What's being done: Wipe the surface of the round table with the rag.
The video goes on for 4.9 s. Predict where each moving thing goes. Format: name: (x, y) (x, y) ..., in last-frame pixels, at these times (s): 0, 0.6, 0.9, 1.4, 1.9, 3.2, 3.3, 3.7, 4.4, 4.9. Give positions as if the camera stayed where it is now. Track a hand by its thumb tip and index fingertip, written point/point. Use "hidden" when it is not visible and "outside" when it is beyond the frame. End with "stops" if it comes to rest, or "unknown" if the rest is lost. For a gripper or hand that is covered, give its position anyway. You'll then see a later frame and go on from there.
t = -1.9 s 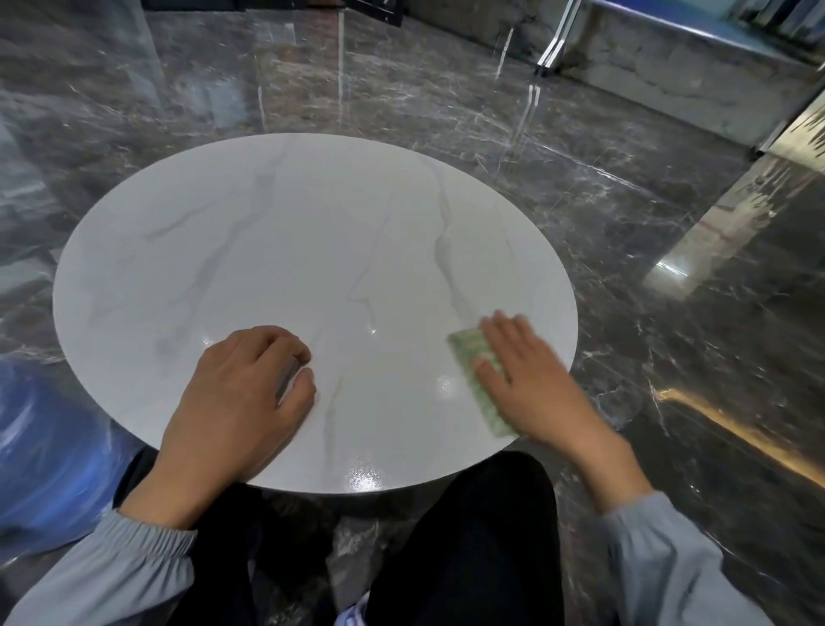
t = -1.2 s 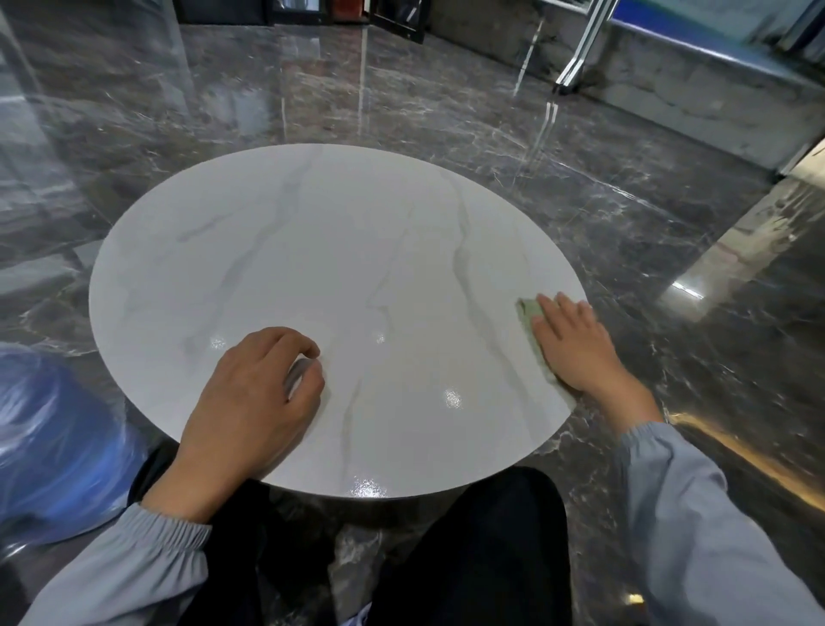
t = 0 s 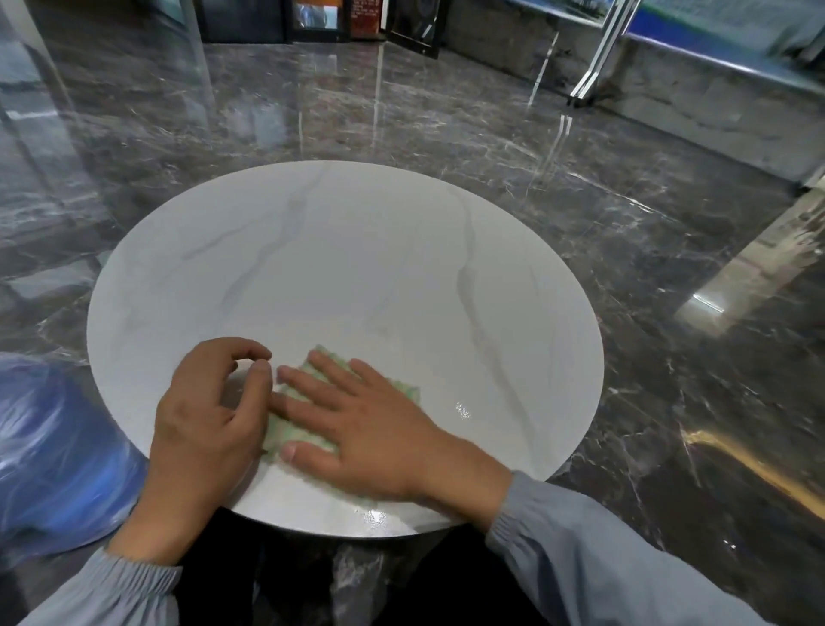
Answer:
green striped rag: (338, 413) (401, 319) (352, 356) (515, 261) (345, 417) (232, 301) (197, 337) (271, 473) (143, 338) (176, 332)
left hand: (256, 368)/(264, 358) (251, 364)/(259, 354) (249, 360)/(254, 353) (261, 361)/(262, 364) (205, 348)/(227, 344) (41, 367)/(74, 347) (7, 378)/(55, 362) (17, 379)/(62, 361) outside/(5, 346) (16, 297)/(27, 285)
right hand: (287, 449)/(267, 396) (381, 310)/(376, 278) (323, 355)/(313, 315) (505, 252)/(516, 238) (325, 452)/(292, 397) (180, 306)/(183, 268) (146, 359)/(134, 314) (244, 522)/(204, 476) (91, 365)/(67, 330) (129, 353)/(104, 316)

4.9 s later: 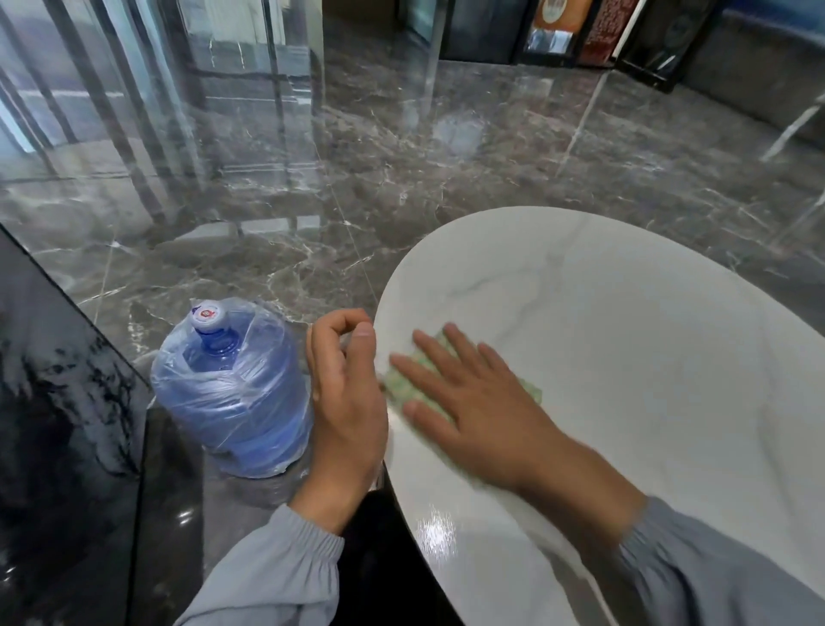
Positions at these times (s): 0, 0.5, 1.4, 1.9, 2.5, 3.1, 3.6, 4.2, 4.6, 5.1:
green striped rag: (451, 391) (443, 291) (576, 464) (446, 265) (732, 373) (545, 426) outside (486, 273) (766, 338) (626, 237)
left hand: (360, 328)/(373, 320) (400, 317)/(401, 300) (473, 365)/(458, 341) (460, 377)/(451, 365) (476, 382)/(457, 374) (474, 372)/(458, 364) (500, 399)/(483, 385) (486, 398)/(474, 381) (529, 373)/(523, 352) (524, 374)/(530, 352)
right hand: (410, 400)/(393, 348) (410, 286)/(405, 255) (540, 464)/(531, 403) (413, 260)/(415, 233) (727, 359)/(732, 337) (509, 434)/(504, 375) outside (465, 265)/(470, 253) (762, 328)/(766, 329) (616, 226)/(622, 219)

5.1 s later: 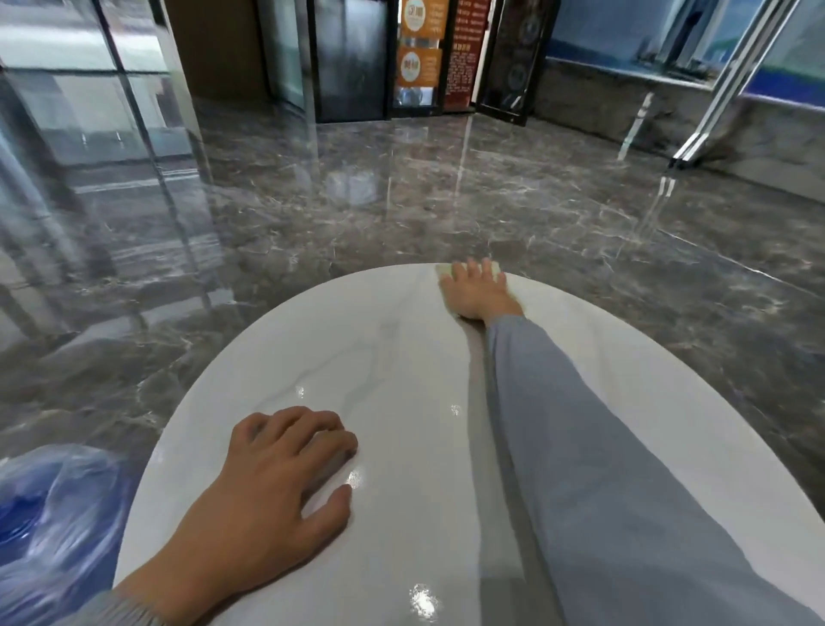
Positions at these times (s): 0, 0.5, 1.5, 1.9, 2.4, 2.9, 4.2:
green striped rag: (467, 281) (317, 314) (697, 402) (774, 510) outside outside outside
left hand: (342, 493)/(351, 459) (348, 492)/(354, 456) (345, 486)/(350, 453) (343, 494)/(347, 459) (371, 527)/(375, 512) outside outside
right hand: (451, 274)/(461, 264) (290, 309)/(295, 294) (691, 394)/(715, 392) (760, 492)/(803, 489) outside outside outside

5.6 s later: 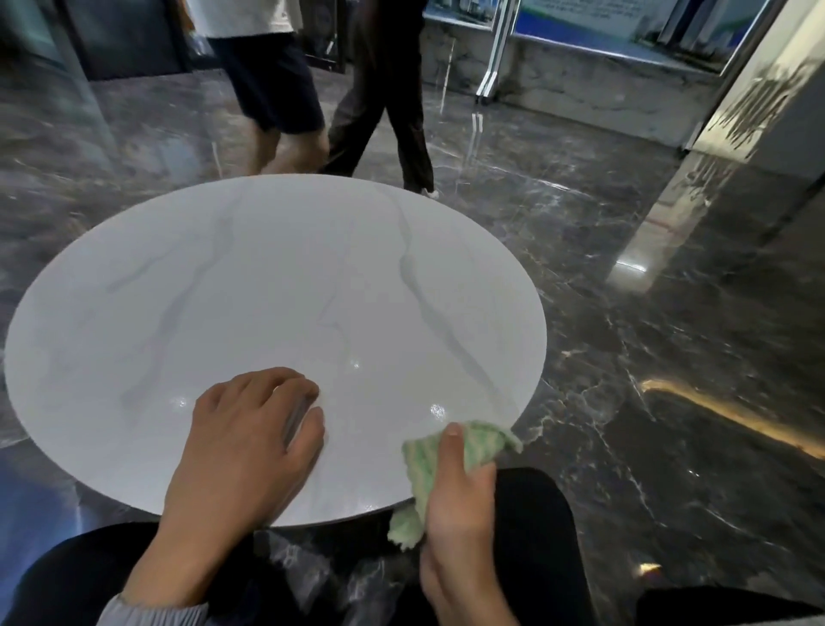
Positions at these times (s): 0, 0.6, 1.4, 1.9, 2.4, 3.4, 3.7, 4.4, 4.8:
green striped rag: (445, 465) (485, 427) (517, 367) (501, 334) (482, 344) (303, 477) (411, 384) (409, 335) (219, 476)
left hand: (306, 420)/(308, 405) (304, 418)/(306, 405) (304, 417)/(307, 404) (305, 415)/(309, 403) (303, 415)/(308, 402) (232, 378)/(247, 364) (230, 376)/(245, 369) (136, 390)/(147, 375) (84, 394)/(102, 363)
right hand: (453, 425)/(442, 436) (481, 398)/(471, 408) (511, 375)/(541, 344) (481, 337)/(492, 299) (456, 343)/(456, 305) (260, 507)/(250, 427) (390, 379)/(384, 336) (389, 332)/(392, 296) (185, 498)/(169, 424)

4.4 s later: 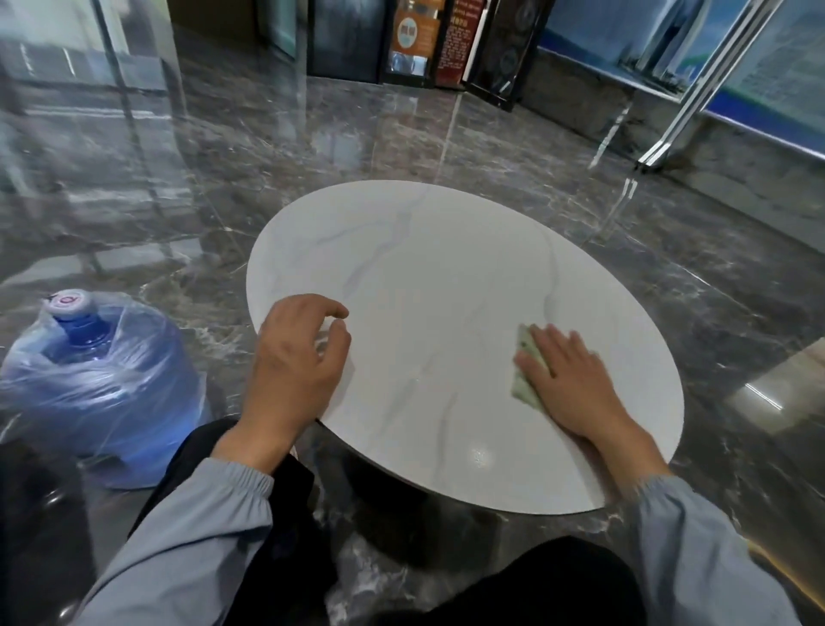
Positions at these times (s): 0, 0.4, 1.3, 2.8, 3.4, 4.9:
green striped rag: (539, 368) (372, 416) (372, 358) (331, 304) (318, 361) (341, 329)
left hand: (334, 324)/(343, 316) (304, 313)/(314, 295) (274, 319)/(288, 297) (258, 301)/(236, 264) (248, 298)/(237, 265) (285, 315)/(293, 298)
right hand: (523, 357)/(532, 326) (348, 421)/(346, 359) (337, 353)/(352, 305) (306, 292)/(311, 257) (307, 362)/(290, 321) (322, 324)/(313, 287)

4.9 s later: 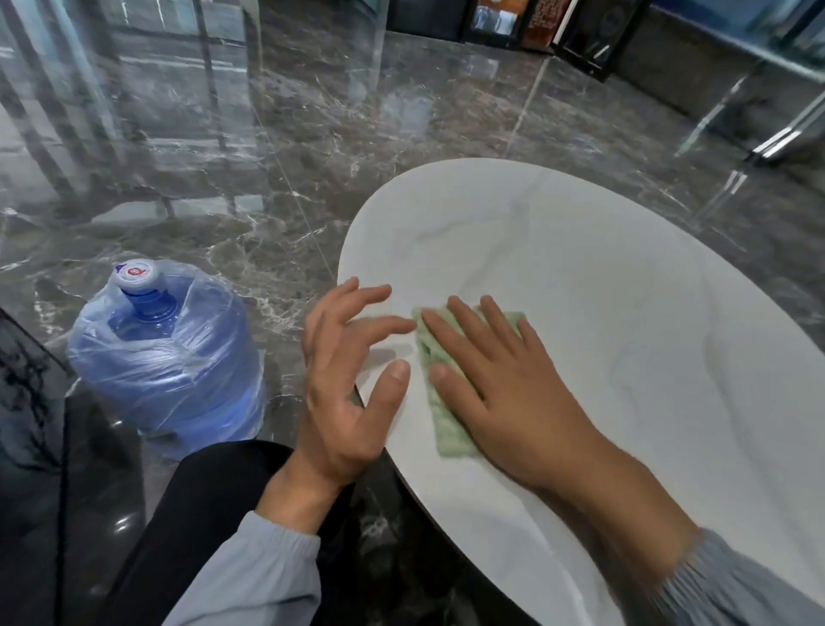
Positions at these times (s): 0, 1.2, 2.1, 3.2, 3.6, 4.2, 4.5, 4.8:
green striped rag: (464, 374) (699, 387) outside (742, 342) (526, 267) (783, 337) (670, 268) (437, 218)
left hand: (398, 352)/(404, 323) (405, 373)/(424, 361) (463, 341)/(456, 321) (472, 366)/(447, 348) (478, 374)/(475, 352) (542, 345)/(536, 319) stops
right hand: (442, 367)/(428, 309) (690, 369)/(694, 343) outside (737, 322)/(745, 308) (509, 255)/(508, 228) (791, 324)/(798, 317) (655, 249)/(658, 237) (418, 213)/(411, 187)

